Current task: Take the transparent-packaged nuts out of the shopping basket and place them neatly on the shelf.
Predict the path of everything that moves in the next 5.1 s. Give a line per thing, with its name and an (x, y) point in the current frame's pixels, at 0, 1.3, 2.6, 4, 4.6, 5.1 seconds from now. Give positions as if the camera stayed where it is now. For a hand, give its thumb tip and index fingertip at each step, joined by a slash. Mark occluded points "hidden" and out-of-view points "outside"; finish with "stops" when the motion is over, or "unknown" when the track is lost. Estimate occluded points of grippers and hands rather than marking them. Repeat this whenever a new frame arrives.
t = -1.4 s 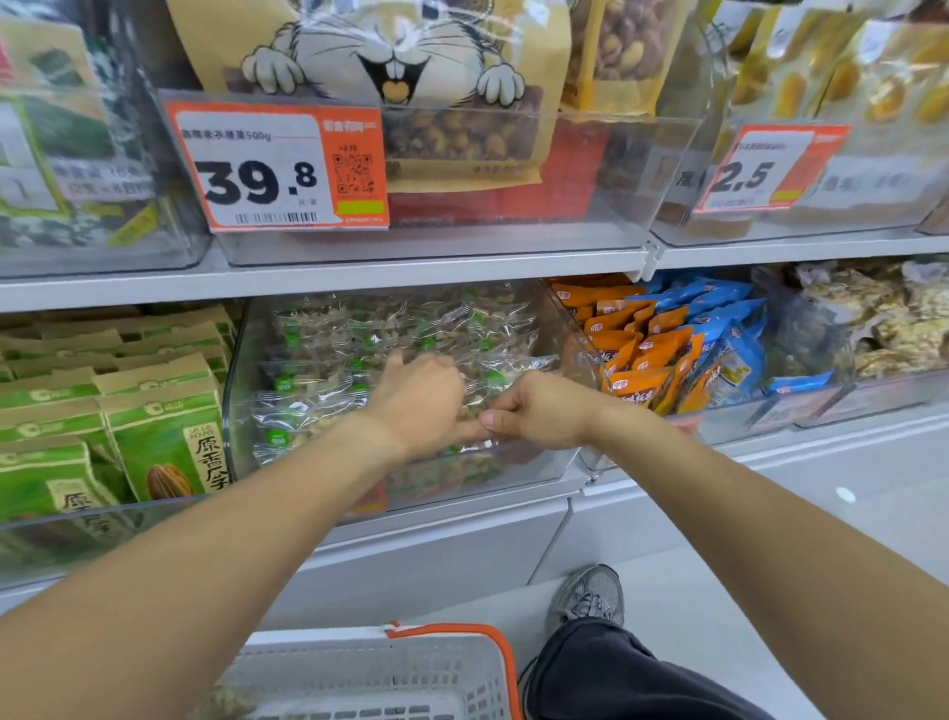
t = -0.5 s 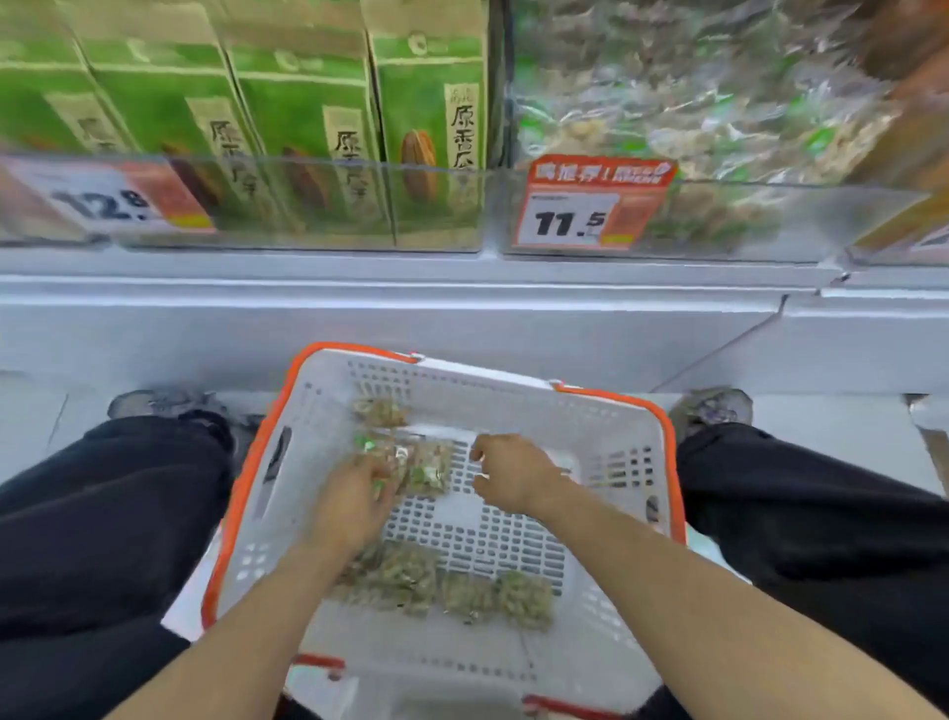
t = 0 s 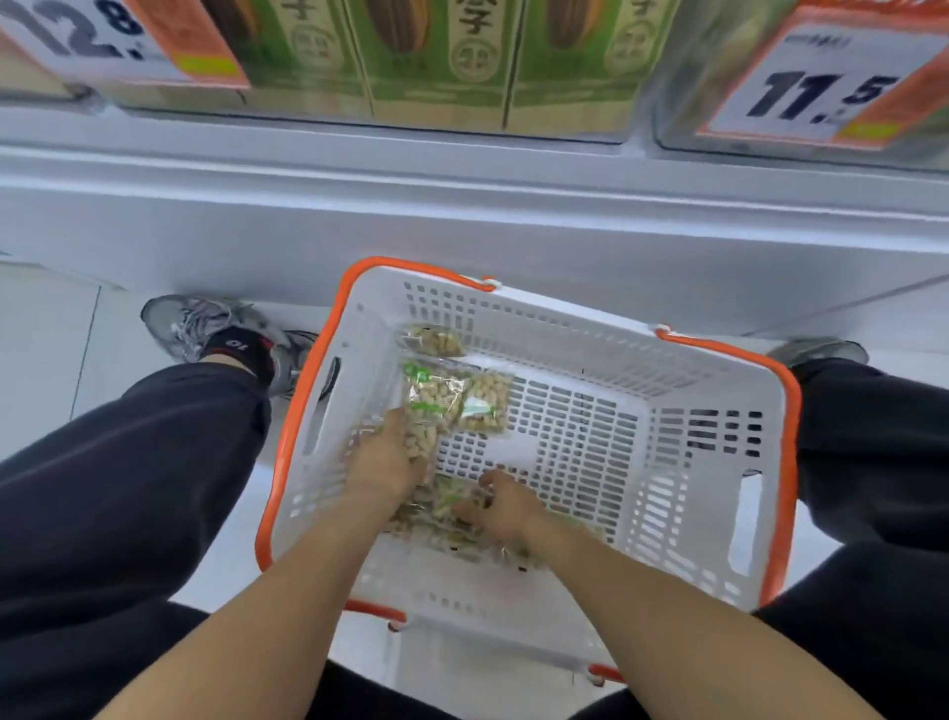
clear peanut packets with green labels: (437, 490) outside hidden outside outside outside
left hand: (422, 458)/(404, 409) (836, 158)/(722, 223) outside outside outside outside
right hand: (451, 507)/(484, 479) (940, 281)/(915, 184) unknown

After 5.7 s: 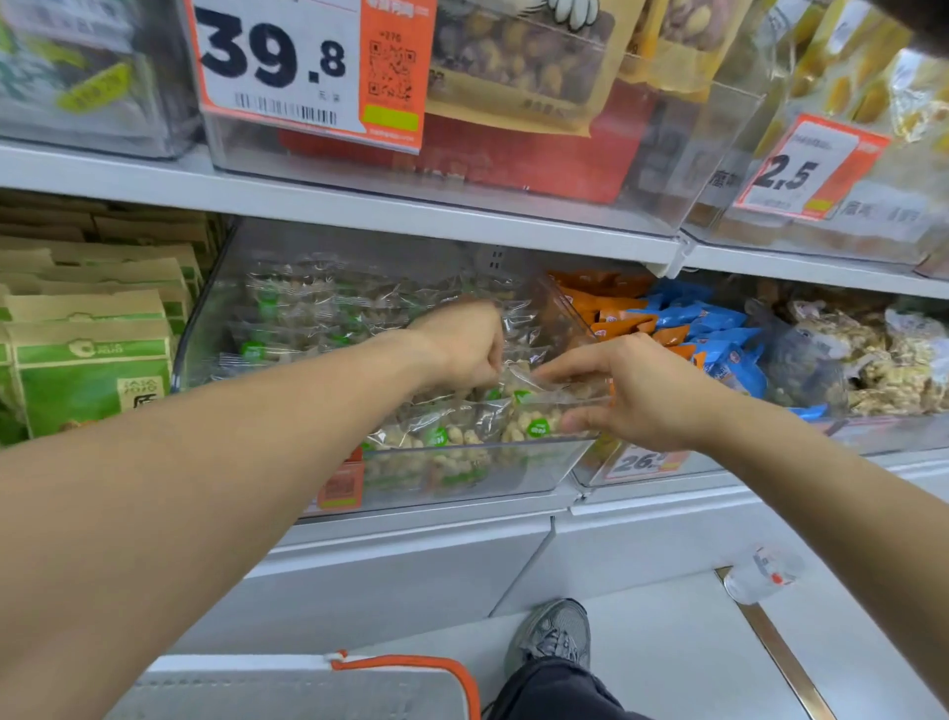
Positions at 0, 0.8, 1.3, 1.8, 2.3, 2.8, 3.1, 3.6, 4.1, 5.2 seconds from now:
clear peanut packets with green labels: (531, 416) (519, 431) (513, 428) (506, 439) (515, 434) (535, 427) stops
left hand: (492, 376)/(486, 378) (490, 367)/(487, 368) (493, 398)/(481, 395) (468, 419)/(464, 416) (472, 401)/(470, 400) (309, 577)/(325, 570) outside outside outside outside
right hand: (553, 426)/(530, 373) (526, 436)/(510, 394) (526, 426)/(519, 392) (500, 435)/(494, 415) (537, 431)/(534, 408) (410, 566)/(400, 562) outside outside outside (25, 643)/(71, 545)

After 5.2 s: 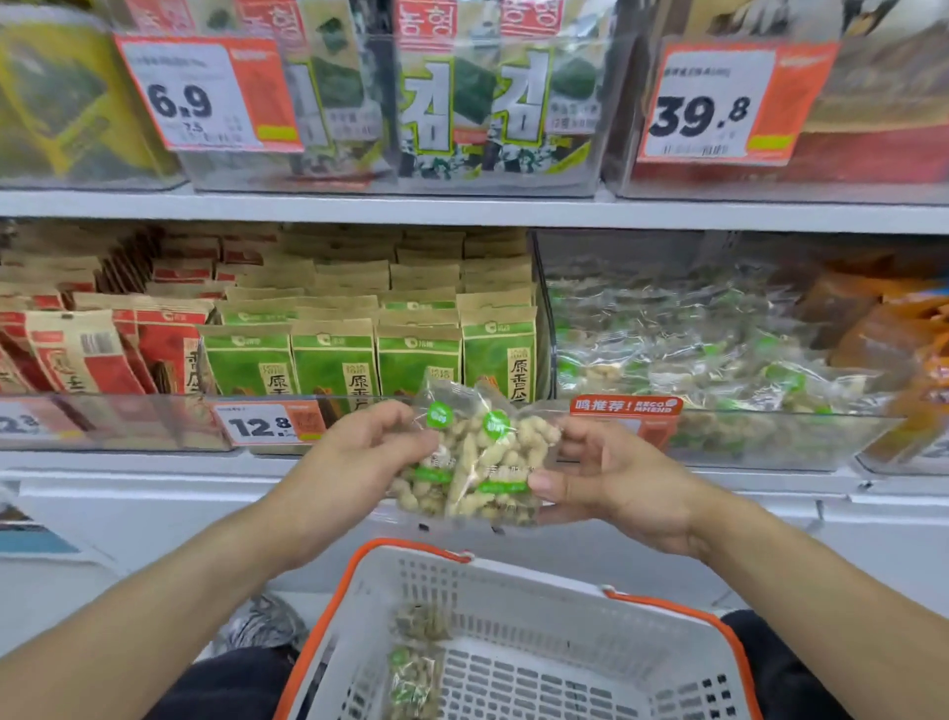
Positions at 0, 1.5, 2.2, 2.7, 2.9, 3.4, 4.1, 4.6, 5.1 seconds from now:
clear peanut packets with green labels: (474, 460) (656, 328) (585, 238) (583, 234) (580, 231) (571, 232) (572, 254) stops
left hand: (439, 432)/(432, 454) (529, 349)/(543, 336) (556, 433)/(547, 411) (551, 417)/(549, 411) (551, 413)/(549, 411) (550, 410)/(551, 409) (550, 411)/(551, 408) (538, 416)/(540, 407) (449, 691)/(448, 687)
right hand: (530, 491)/(513, 447) (638, 358)/(676, 324) (574, 255)/(593, 237) (565, 253)/(588, 235) (564, 249)/(587, 232) (569, 253)/(586, 228) (576, 244)/(586, 255) (617, 292)/(615, 283) (520, 654)/(521, 662)

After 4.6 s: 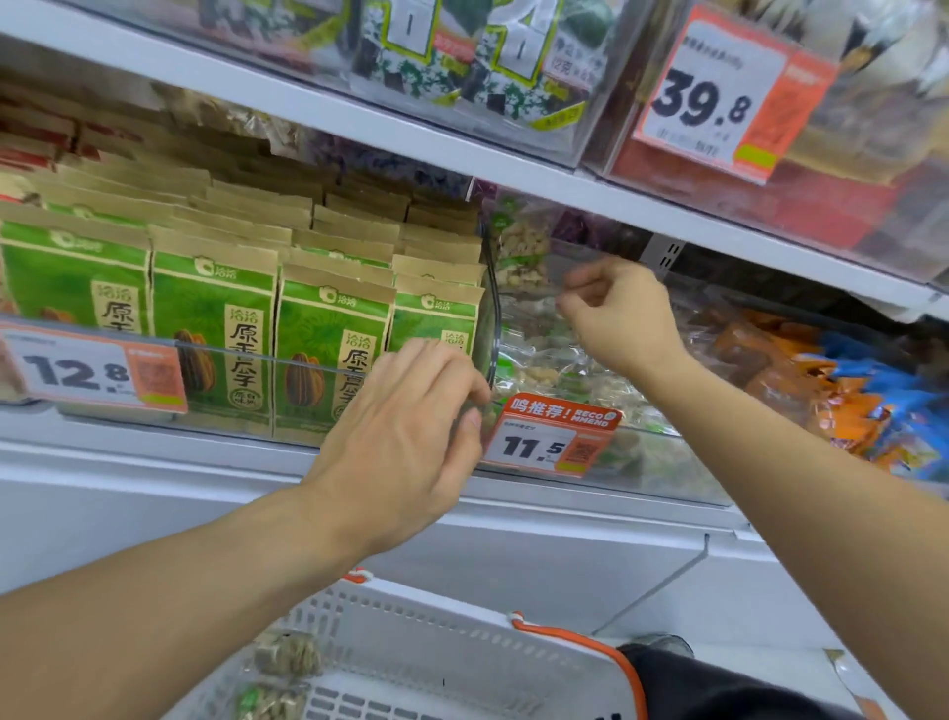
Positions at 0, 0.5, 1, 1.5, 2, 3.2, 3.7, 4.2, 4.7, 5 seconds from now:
clear peanut packets with green labels: hidden hidden outside outside outside outside (447, 616) (520, 473) (551, 475) (559, 469)
left hand: (474, 411)/(477, 401) outside outside outside outside outside (440, 632)/(427, 584) (533, 413)/(478, 456) (608, 530)/(535, 427) (574, 549)/(553, 438)
right hand: (569, 295)/(567, 286) (394, 705)/(395, 716) outside outside outside outside (505, 636)/(516, 563) (586, 485)/(586, 425) (628, 440)/(607, 414) (627, 441)/(611, 439)

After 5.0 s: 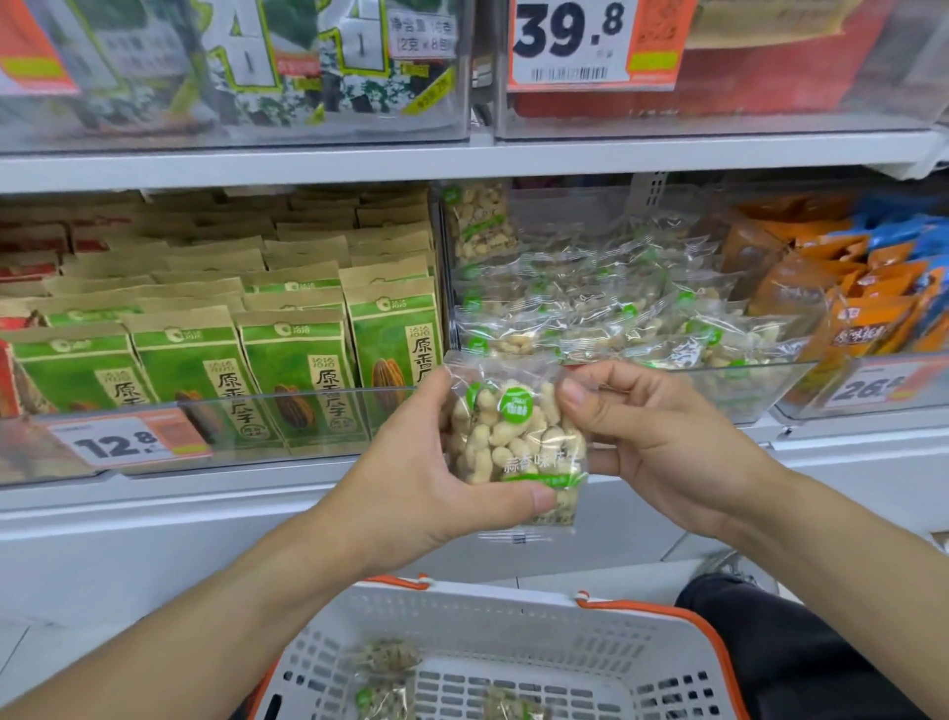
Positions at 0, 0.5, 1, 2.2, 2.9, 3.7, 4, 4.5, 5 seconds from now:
clear peanut packets with green labels: (515, 441) (511, 474) (548, 400) (496, 243) (491, 247) (493, 261) stops
left hand: (536, 512)/(509, 411) (533, 550)/(524, 403) (534, 418)/(495, 369) (444, 379)/(443, 381) (453, 380)/(441, 377) (459, 377)/(453, 383) (446, 386)/(446, 379) (438, 625)/(438, 603) outside
right hand: (564, 404)/(557, 402) (537, 548)/(507, 350) (529, 437)/(511, 383) (479, 239)/(525, 203) (489, 230)/(519, 242) (493, 267)/(529, 263) (535, 260)/(555, 246) (508, 592)/(504, 583) outside

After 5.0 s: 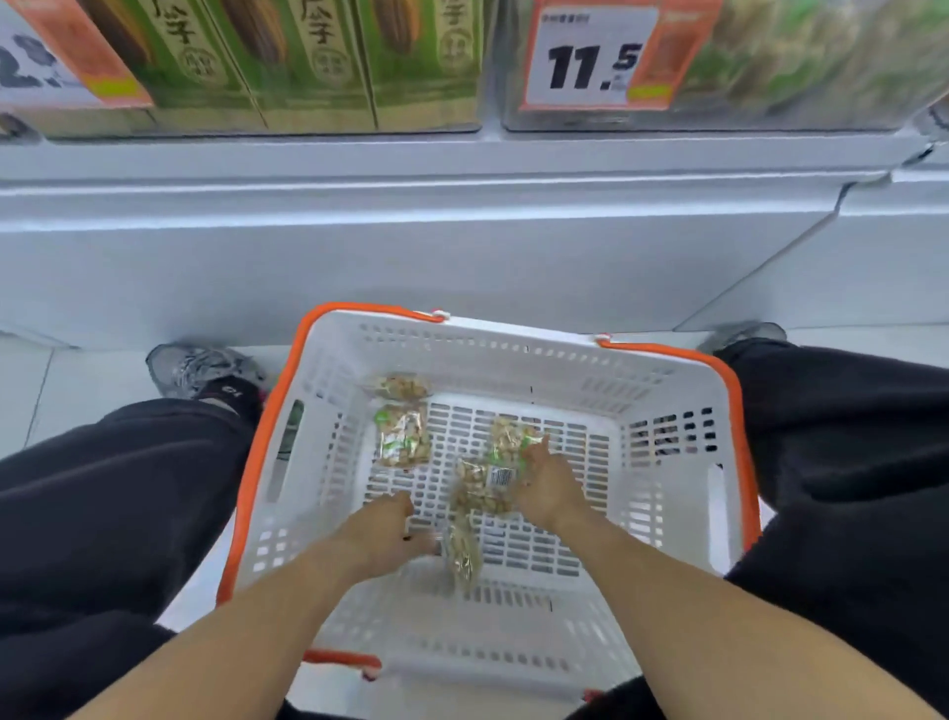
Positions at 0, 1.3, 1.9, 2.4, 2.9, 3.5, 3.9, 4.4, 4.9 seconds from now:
clear peanut packets with green labels: (449, 546) (380, 320) hidden hidden hidden outside outside outside outside
left hand: (440, 534)/(412, 508) (371, 367)/(365, 334) outside unknown
right hand: (517, 483)/(526, 453) (417, 384)/(445, 351) outside outside outside outside outside outside outside

